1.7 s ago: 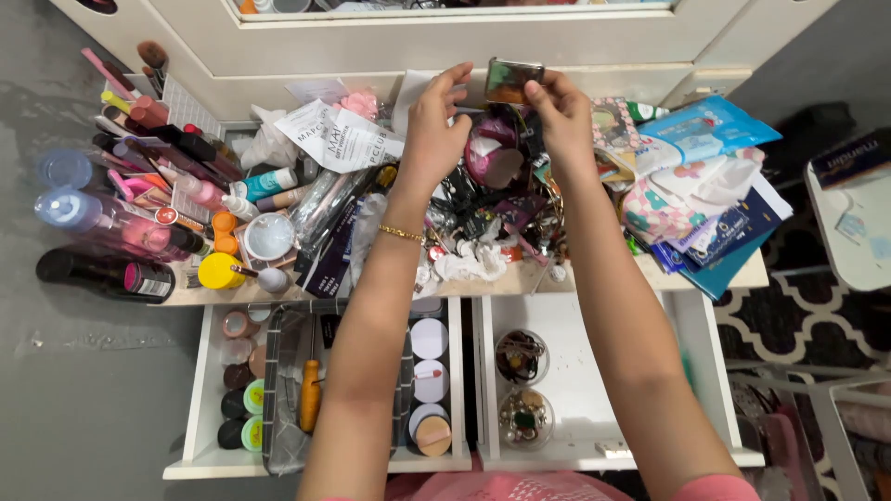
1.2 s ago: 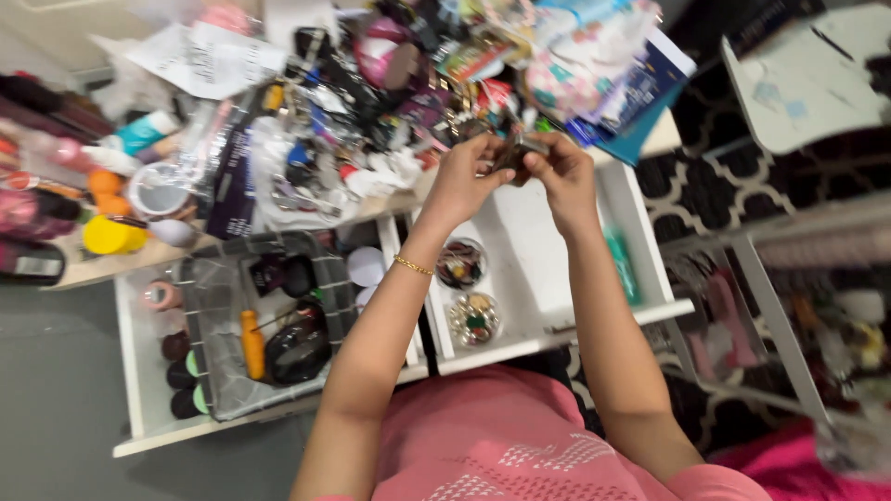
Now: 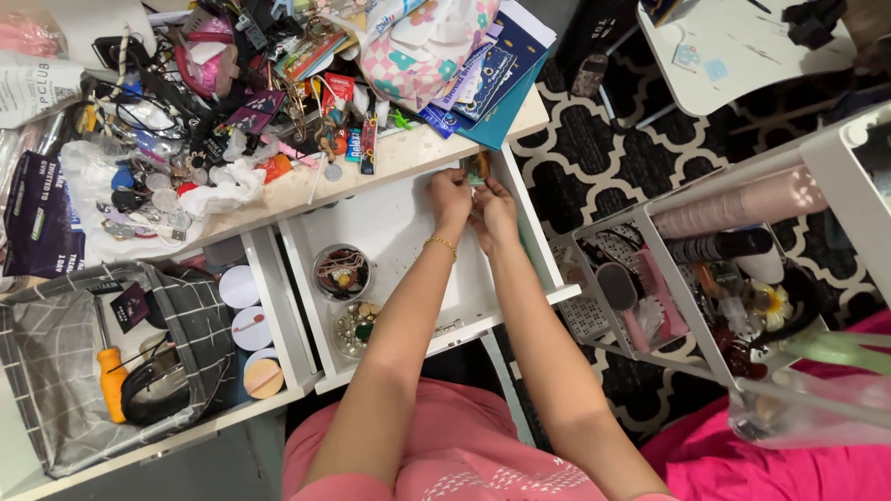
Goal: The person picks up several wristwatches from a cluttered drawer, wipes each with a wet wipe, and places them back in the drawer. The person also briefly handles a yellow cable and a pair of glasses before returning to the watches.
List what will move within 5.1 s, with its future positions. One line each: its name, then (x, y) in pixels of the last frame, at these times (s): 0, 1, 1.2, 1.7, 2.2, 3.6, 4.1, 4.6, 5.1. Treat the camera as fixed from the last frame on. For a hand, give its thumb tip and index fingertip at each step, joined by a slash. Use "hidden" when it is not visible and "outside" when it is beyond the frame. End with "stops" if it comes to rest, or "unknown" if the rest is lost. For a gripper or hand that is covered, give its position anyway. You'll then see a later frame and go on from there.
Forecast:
black round-faced smartwatch: hidden hidden hidden hidden hidden outside (420, 211) (481, 234) (474, 209)
mint green spray bottle: (530, 244) (530, 244) (530, 244) (530, 244) (530, 244) (530, 244) (530, 244) (530, 244) (489, 232)
left hand: (464, 179)/(465, 172) (427, 184)/(430, 178) (424, 185)/(428, 176) (356, 190)/(357, 171) (97, 71)/(91, 44) outside (407, 205)/(414, 185) (477, 238)/(475, 206) (469, 208)/(460, 190)
right hand: (476, 192)/(488, 180) (487, 148)/(477, 151) (490, 148)/(474, 145) (394, 188)/(377, 184) (153, 33)/(143, 30) (63, 25)/outside (395, 251)/(398, 249) (491, 267)/(492, 253) (497, 261)/(492, 230)

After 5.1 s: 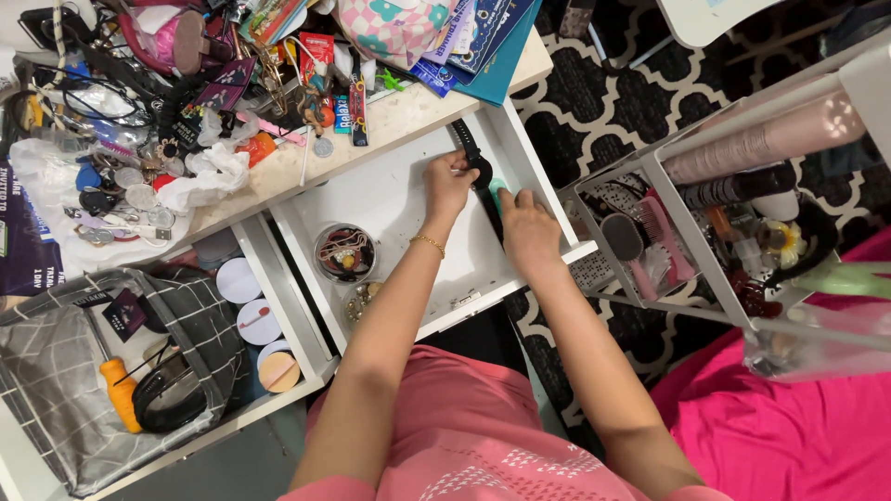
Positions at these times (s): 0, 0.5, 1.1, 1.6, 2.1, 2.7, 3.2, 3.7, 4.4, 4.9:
mint green spray bottle: (500, 195) (540, 191) (448, 191) (259, 152) (18, 156) outside outside stops
black square-faced smartwatch: hidden hidden hidden hidden hidden hidden hidden hidden (47, 56) outside
left hand: (476, 171)/(464, 152) (481, 168)/(471, 153) (408, 156)/(428, 156) (156, 161)/(135, 144) outside outside outside outside (86, 98)/(32, 64) (54, 97)/outside
right hand: (514, 226)/(506, 193) (530, 194)/(566, 137) (441, 187)/(436, 165) (275, 167)/(274, 148) outside outside outside (43, 66)/(57, 63) outside/(27, 10) outside

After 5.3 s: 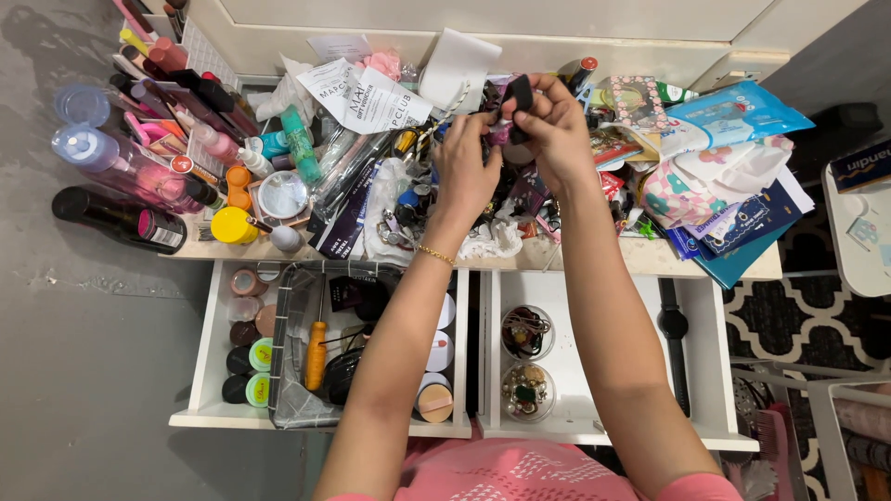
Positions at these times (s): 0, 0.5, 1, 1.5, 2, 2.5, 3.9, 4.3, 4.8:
black square-faced smartwatch: (517, 111) (529, 178) (504, 265) (508, 324) (484, 328) (521, 352) (564, 367) stops
left hand: (496, 148)/(494, 125) (520, 160)/(529, 126) (526, 284)/(519, 249) (526, 334)/(522, 313) (507, 337)/(490, 309) (529, 350)/(542, 333) (570, 364)/(582, 354) (575, 370)/(586, 353) (575, 369)/(577, 362)
right hand: (514, 115)/(524, 84) (552, 208)/(556, 175) (601, 300)/(604, 290) (599, 347)/(605, 340) (621, 343)/(627, 342) (590, 375)/(604, 369) (576, 360)/(577, 357) stops

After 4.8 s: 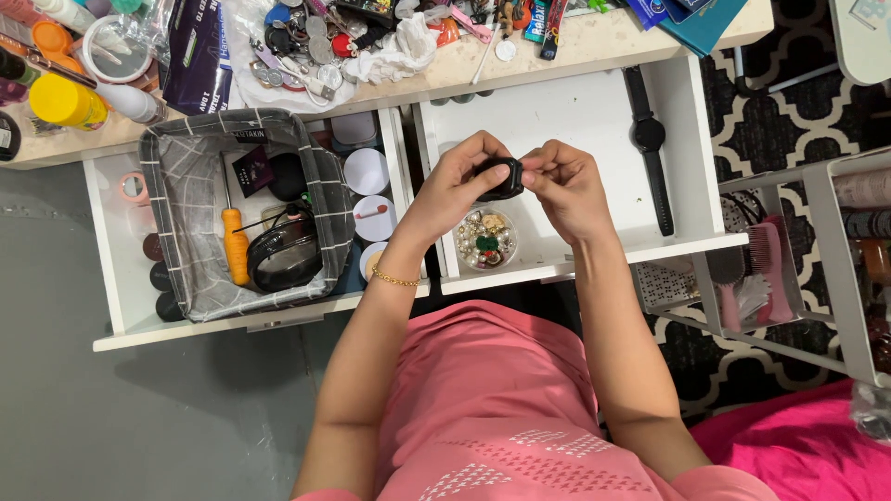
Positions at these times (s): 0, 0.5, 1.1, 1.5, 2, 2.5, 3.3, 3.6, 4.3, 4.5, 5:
black square-faced smartwatch: (498, 177) (490, 179) (487, 175) (483, 174) (494, 184) (492, 174) (494, 191) (502, 200) (526, 202) (548, 193) (641, 199)
left hand: (508, 169)/(512, 162) (507, 158)/(504, 164) (509, 160)/(494, 159) (490, 146)/(493, 157) (514, 194)/(517, 166) (514, 181)/(509, 158) (517, 198)/(520, 132) (520, 205)/(526, 119) (534, 205)/(520, 95) (550, 201)/(537, 99) (647, 203)/(671, 120)
right hand: (516, 175)/(523, 166) (508, 177)/(532, 162) (516, 167)/(519, 158) (496, 179)/(513, 179) (515, 174)/(523, 186) (522, 156)/(524, 171) (569, 109)/(563, 119) (548, 129)/(541, 124) (569, 123)/(539, 144) (541, 161)/(540, 167) (645, 176)/(646, 175)

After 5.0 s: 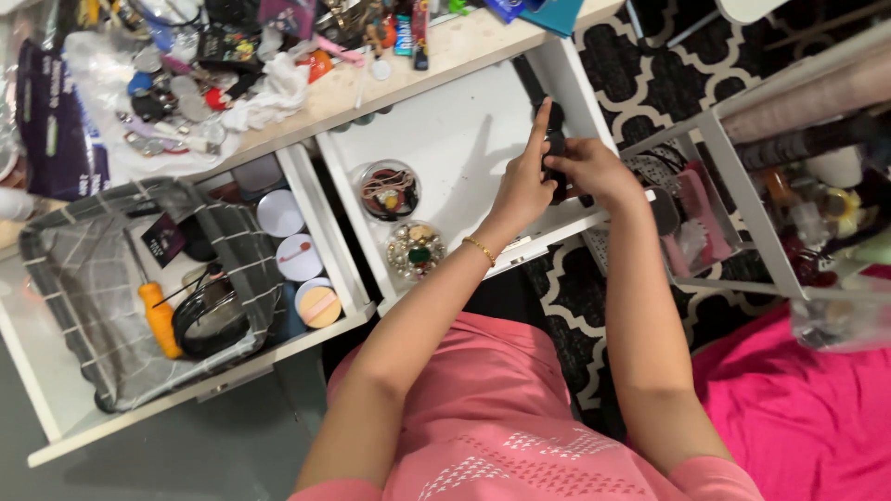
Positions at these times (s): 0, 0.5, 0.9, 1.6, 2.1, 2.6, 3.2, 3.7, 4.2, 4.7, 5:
blue-dial wristwatch with dark strap: hidden hidden hidden hidden hidden hidden hidden hidden outside (183, 36) (237, 82)
left hand: (548, 184)/(544, 104) (567, 185)/(554, 105) (556, 178)/(536, 105) (543, 178)/(546, 128) (532, 156)/(547, 133) (402, 116)/(409, 83) (163, 18)/outside outside outside (185, 51)/(209, 12) (236, 96)/(277, 68)
right hand: (539, 159)/(543, 158) (596, 160)/(586, 144) (567, 178)/(575, 146) (566, 191)/(570, 158) (566, 172)/(573, 156) (424, 124)/(422, 114) outside outside outside (229, 60)/(191, 51) (244, 135)/(230, 113)

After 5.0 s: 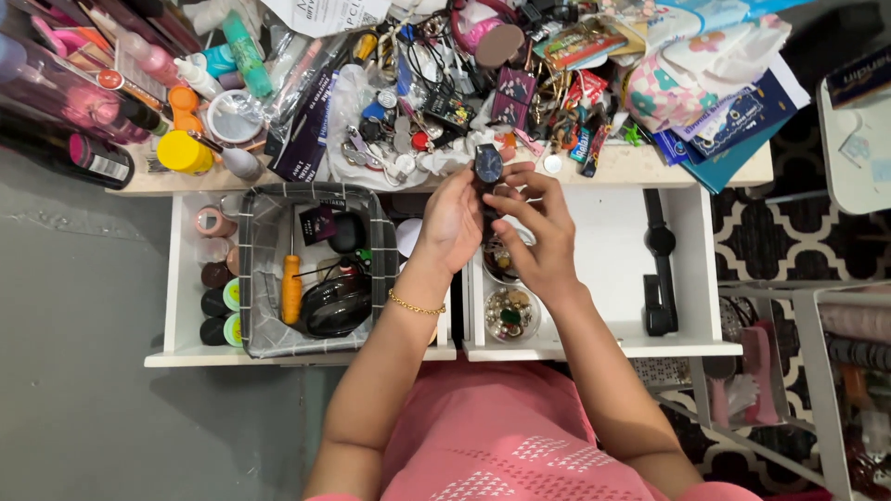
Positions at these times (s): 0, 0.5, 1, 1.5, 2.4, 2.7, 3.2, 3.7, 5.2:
blue-dial wristwatch with dark strap: (487, 166) (520, 205) (523, 216) (529, 221) (544, 253) (605, 260) (664, 286) (655, 264) (667, 247)
left hand: (465, 164)/(503, 155) (507, 194)/(532, 195) (512, 201)/(525, 210) (493, 192)/(545, 232) (565, 235)/(544, 272) (596, 263)/(582, 266) (637, 239)/(643, 235) (639, 215)/(638, 207) (633, 241)/(635, 231)
right hand: (497, 216)/(489, 195) (516, 223)/(536, 175) (513, 234)/(531, 190) (528, 210)/(541, 203) (539, 253)/(540, 225) (604, 266)/(611, 254) (665, 290)/(667, 273) (666, 270)/(669, 257) (656, 256)/(673, 245)

